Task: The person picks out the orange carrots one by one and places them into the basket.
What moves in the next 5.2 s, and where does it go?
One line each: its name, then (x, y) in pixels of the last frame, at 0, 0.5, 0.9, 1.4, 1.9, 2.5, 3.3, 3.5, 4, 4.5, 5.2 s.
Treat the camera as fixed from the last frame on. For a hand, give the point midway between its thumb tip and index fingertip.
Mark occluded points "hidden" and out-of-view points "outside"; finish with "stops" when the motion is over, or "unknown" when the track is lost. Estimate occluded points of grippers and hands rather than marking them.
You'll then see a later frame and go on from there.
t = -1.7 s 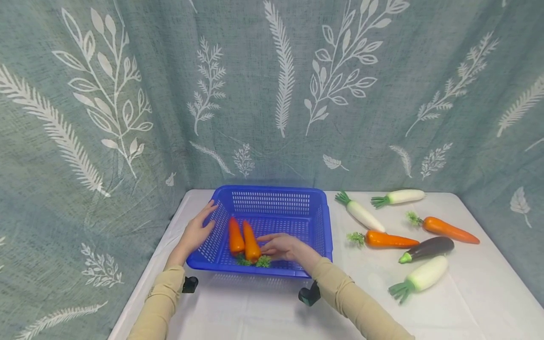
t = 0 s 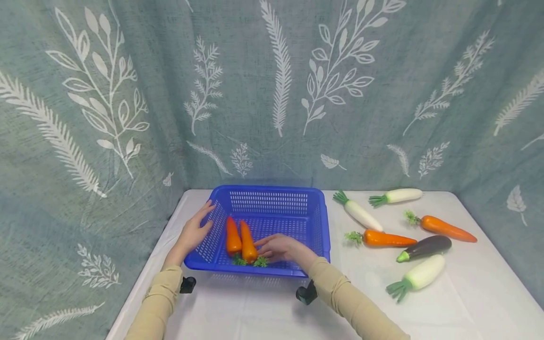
right hand: (246, 247) (242, 250) (246, 248) (249, 244) (250, 242) (253, 240) (270, 237) (280, 235) (307, 228) (332, 231) (361, 233)

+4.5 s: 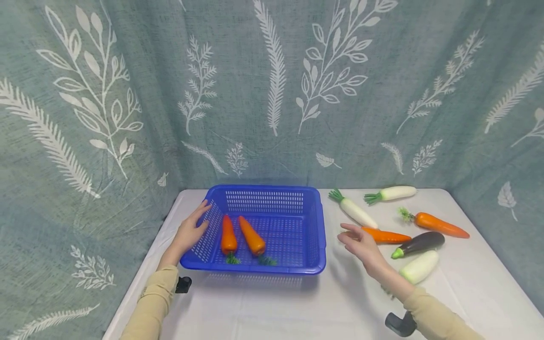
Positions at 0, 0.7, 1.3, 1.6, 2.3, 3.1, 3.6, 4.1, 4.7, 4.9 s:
orange carrot: (381, 236) (381, 236) (381, 236) (380, 236) (377, 238) (377, 239) (377, 239) (379, 236) (373, 233) (369, 231)
right hand: (327, 229) (356, 231) (367, 229) (366, 228) (355, 229) (356, 230) (357, 229) (361, 227) (355, 224) (352, 223)

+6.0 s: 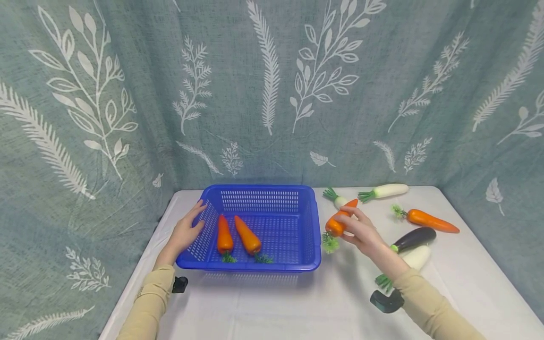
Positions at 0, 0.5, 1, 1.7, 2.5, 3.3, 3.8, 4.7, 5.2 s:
orange carrot: (341, 218) (330, 217) (318, 217) (303, 218) (288, 217) (281, 223) (274, 229) (268, 235) (266, 237)
right hand: (325, 211) (315, 210) (304, 210) (289, 212) (273, 214) (266, 220) (259, 229) (255, 235) (255, 238)

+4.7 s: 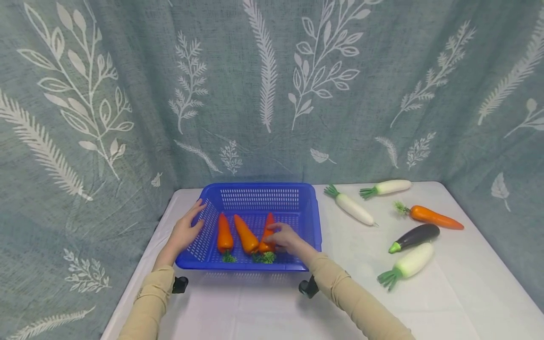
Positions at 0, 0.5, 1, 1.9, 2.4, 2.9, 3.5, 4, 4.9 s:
orange carrot: (268, 234) (266, 236) (261, 236) stops
right hand: (255, 233) (254, 237) (254, 240) (250, 241) (251, 239) (251, 236) (255, 229) (256, 222) (277, 217)

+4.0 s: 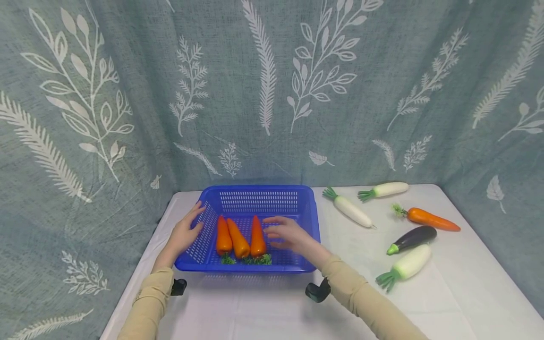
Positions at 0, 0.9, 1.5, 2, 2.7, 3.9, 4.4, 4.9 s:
orange carrot: (430, 219) (430, 219) (430, 219) (430, 219) (430, 219) (430, 221) (419, 219) (404, 222)
right hand: (255, 224) (276, 218) (316, 207) (357, 200) (404, 202) (407, 210) (393, 213) (380, 216)

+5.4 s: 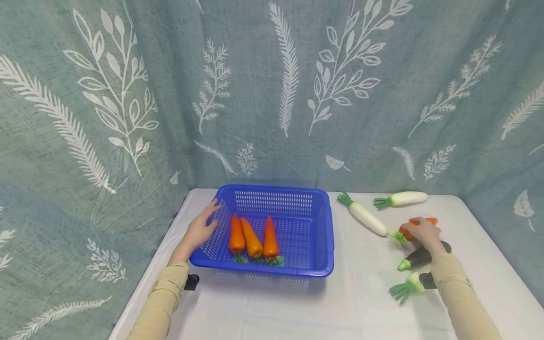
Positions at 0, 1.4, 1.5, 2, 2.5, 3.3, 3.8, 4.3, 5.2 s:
orange carrot: (416, 228) (414, 225) (413, 224) (414, 223) (413, 220) (400, 214) (397, 213) (382, 213) (355, 207)
right hand: (394, 222) (391, 220) (391, 219) (393, 218) (393, 215) (381, 209) (378, 208) (366, 209) (339, 205)

